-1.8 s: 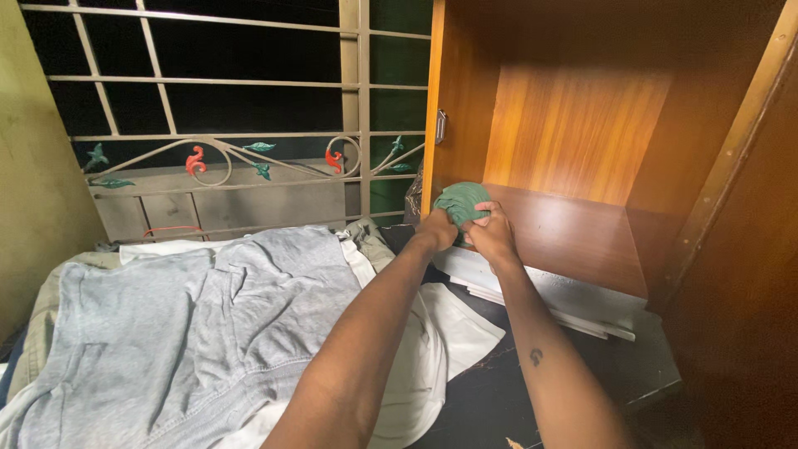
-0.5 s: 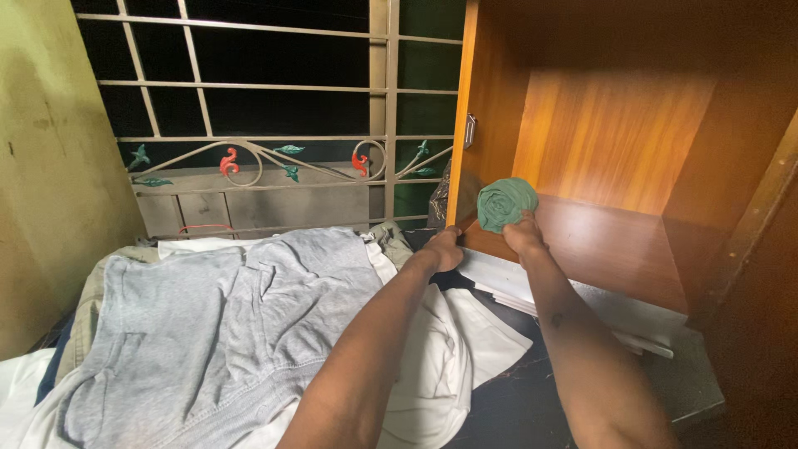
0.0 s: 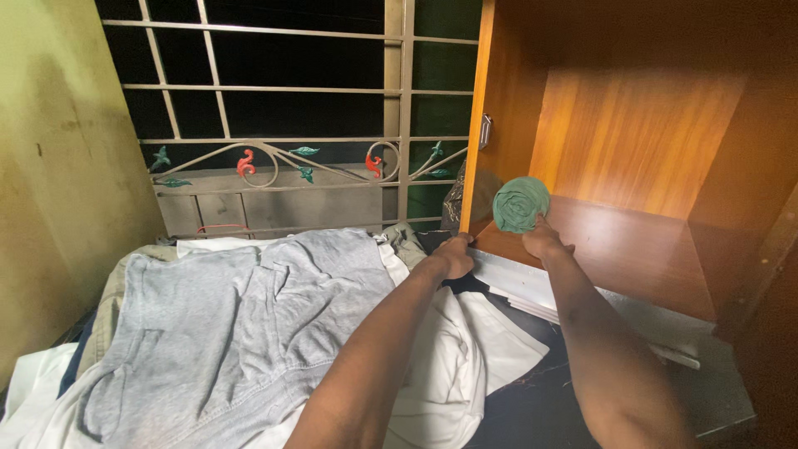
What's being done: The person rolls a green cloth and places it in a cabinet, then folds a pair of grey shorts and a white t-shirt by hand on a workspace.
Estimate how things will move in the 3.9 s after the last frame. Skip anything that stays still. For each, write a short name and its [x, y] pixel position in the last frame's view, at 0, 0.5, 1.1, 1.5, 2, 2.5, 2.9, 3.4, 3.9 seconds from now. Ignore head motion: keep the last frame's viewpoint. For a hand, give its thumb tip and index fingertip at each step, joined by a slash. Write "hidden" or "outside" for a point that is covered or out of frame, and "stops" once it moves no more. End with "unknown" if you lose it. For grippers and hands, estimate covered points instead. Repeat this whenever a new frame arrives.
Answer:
rolled green cloth: [520, 205] [536, 210] stops
grey drawstring shorts: [246, 324] [246, 324] [246, 324] [246, 324] [246, 324] [230, 329] [232, 319] [245, 315] [244, 319]
left hand: [465, 261]/[469, 236] [450, 238]/[454, 217] [326, 224]/[331, 225] [289, 293]/[294, 288] [292, 375]/[274, 312] [295, 403]/[299, 350] [297, 365]/[308, 334] [261, 332]/[262, 314] [188, 360]/[192, 325]
right hand: [524, 230]/[540, 211] [490, 193]/[487, 192] [319, 207]/[319, 203] [278, 265]/[281, 257] [280, 312]/[276, 300] [288, 302]/[283, 302] [293, 285]/[288, 286] [284, 335]/[286, 304] [328, 284]/[344, 260]

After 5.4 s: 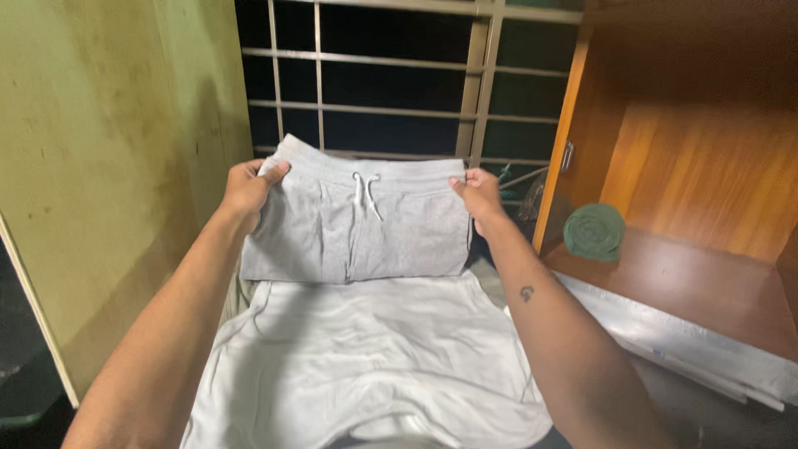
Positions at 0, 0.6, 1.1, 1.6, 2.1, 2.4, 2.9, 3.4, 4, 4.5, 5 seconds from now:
grey drawstring shorts: [358, 224] [379, 125] [384, 204] [382, 204] [371, 166] [370, 170] [407, 169] [385, 185] [410, 188] [414, 149] [378, 162]
left hand: [288, 165]/[291, 174] outside [288, 5]/[287, 26] [398, 14]/[374, 32] outside outside [395, 12]/[362, 18] [397, 20]/[370, 12] [452, 84]/[421, 2] [438, 191]/[371, 136] [311, 230]/[288, 209]
right hand: [452, 181]/[454, 178] [526, 8]/[515, 8] [490, 49]/[487, 56] [413, 19]/[401, 50] outside [431, 46]/[452, 53] [433, 16]/[446, 16] [414, 9]/[415, 31] [452, 19]/[456, 28] [465, 23]/[463, 28] [481, 64]/[476, 70]

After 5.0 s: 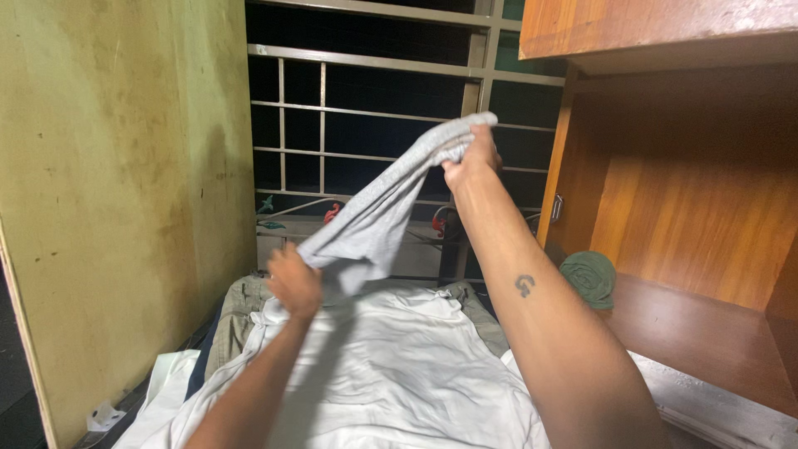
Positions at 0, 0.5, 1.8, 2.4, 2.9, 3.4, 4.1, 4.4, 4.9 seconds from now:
grey drawstring shorts: [380, 210] [353, 270] [365, 296] [346, 335] [316, 349] [318, 347] [305, 344] [309, 338] [317, 334]
left hand: [314, 271]/[294, 250] [267, 261]/[268, 248] [277, 273]/[278, 257] [356, 332]/[346, 285] [418, 344]/[416, 285] [412, 350]/[417, 288] [366, 273]/[367, 299] [387, 280]/[376, 273] [385, 327]/[393, 276]
right hand: [475, 126]/[471, 130] [468, 238]/[451, 238] [461, 287]/[452, 290] [437, 298]/[431, 300] [439, 302]/[435, 301] [436, 293]/[428, 298] [386, 292]/[379, 285] [395, 288]/[392, 294] [431, 278]/[420, 289]

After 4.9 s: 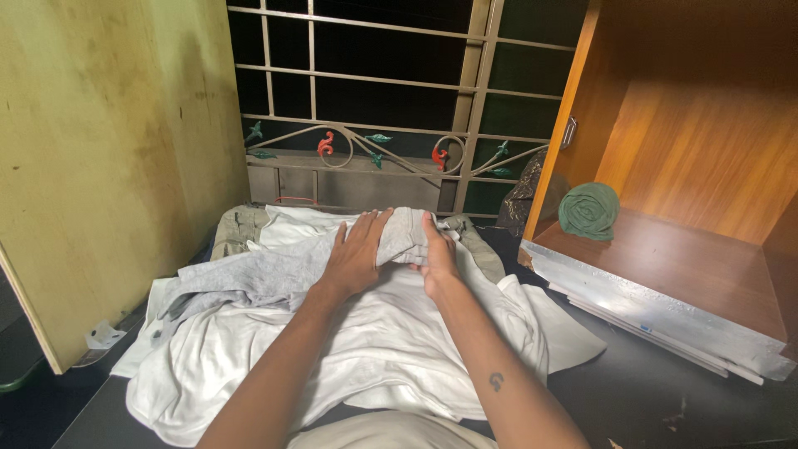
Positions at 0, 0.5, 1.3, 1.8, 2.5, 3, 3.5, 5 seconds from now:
left hand: [377, 262]/[387, 210] [385, 273]/[374, 212] [402, 287]/[394, 211] [397, 291]/[394, 212] [374, 285]/[381, 227] [364, 270]/[379, 216] [372, 256]/[375, 210] [389, 272]/[381, 222]
right hand: [427, 212]/[416, 224] [418, 224]/[404, 227] [414, 238]/[401, 238] [396, 238]/[395, 239] [387, 254]/[385, 248] [382, 256]/[378, 246] [377, 258]/[377, 241] [385, 260]/[380, 250]

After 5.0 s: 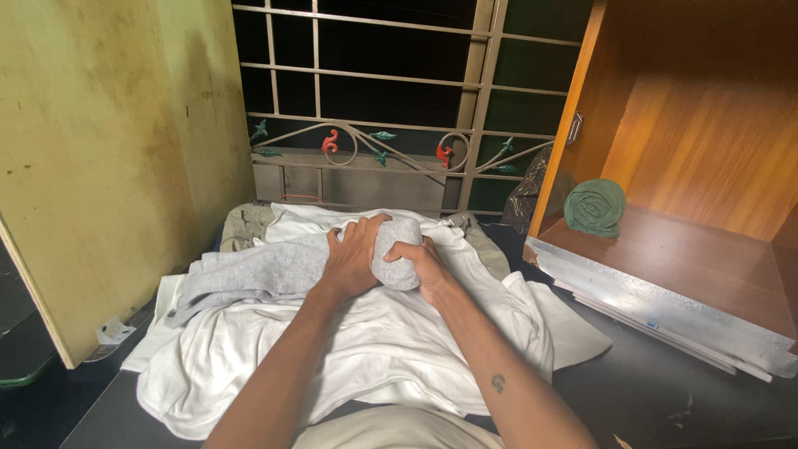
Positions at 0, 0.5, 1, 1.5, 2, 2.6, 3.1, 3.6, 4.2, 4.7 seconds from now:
grey drawstring shorts: [312, 264] [405, 257] [420, 252] [404, 255] [405, 245] [399, 247] [404, 247] [418, 253] [397, 248] [403, 241]
left hand: [394, 268]/[386, 218] [404, 294]/[397, 213] [426, 287]/[419, 220] [406, 267]/[401, 222] [395, 287]/[381, 207] [404, 268]/[381, 210] [415, 289]/[390, 203] [419, 294]/[422, 210] [403, 285]/[398, 209] [396, 288]/[381, 207]
right hand: [390, 255]/[385, 245] [410, 248]/[398, 243] [427, 235]/[410, 231] [400, 227]/[395, 232] [402, 229]/[406, 222] [391, 234]/[388, 228] [417, 223]/[394, 226] [423, 223]/[395, 237] [380, 236]/[390, 222] [425, 220]/[414, 221]

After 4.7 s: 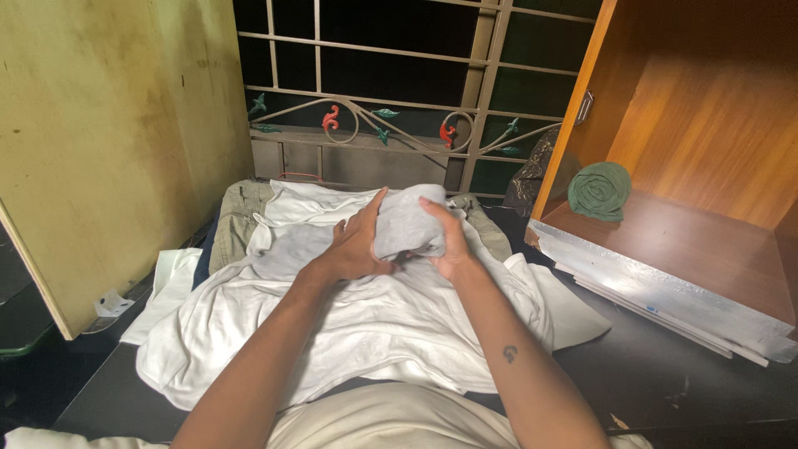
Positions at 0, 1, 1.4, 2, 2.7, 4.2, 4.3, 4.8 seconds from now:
grey drawstring shorts: [404, 224] [376, 230] [377, 235] [394, 227] [401, 219] [389, 229] stops
left hand: [396, 272]/[382, 189] [374, 258]/[350, 202] [378, 267]/[357, 208] [398, 277]/[380, 202] [395, 257]/[384, 176] [367, 274]/[365, 200] [365, 256]/[359, 203] [361, 276]/[364, 195]
right hand: [427, 202]/[415, 204] [366, 235]/[371, 203] [372, 226]/[371, 214] [420, 199]/[389, 201] [430, 193]/[385, 202] [404, 212]/[412, 209] [407, 213]/[415, 207] [400, 216]/[410, 201]

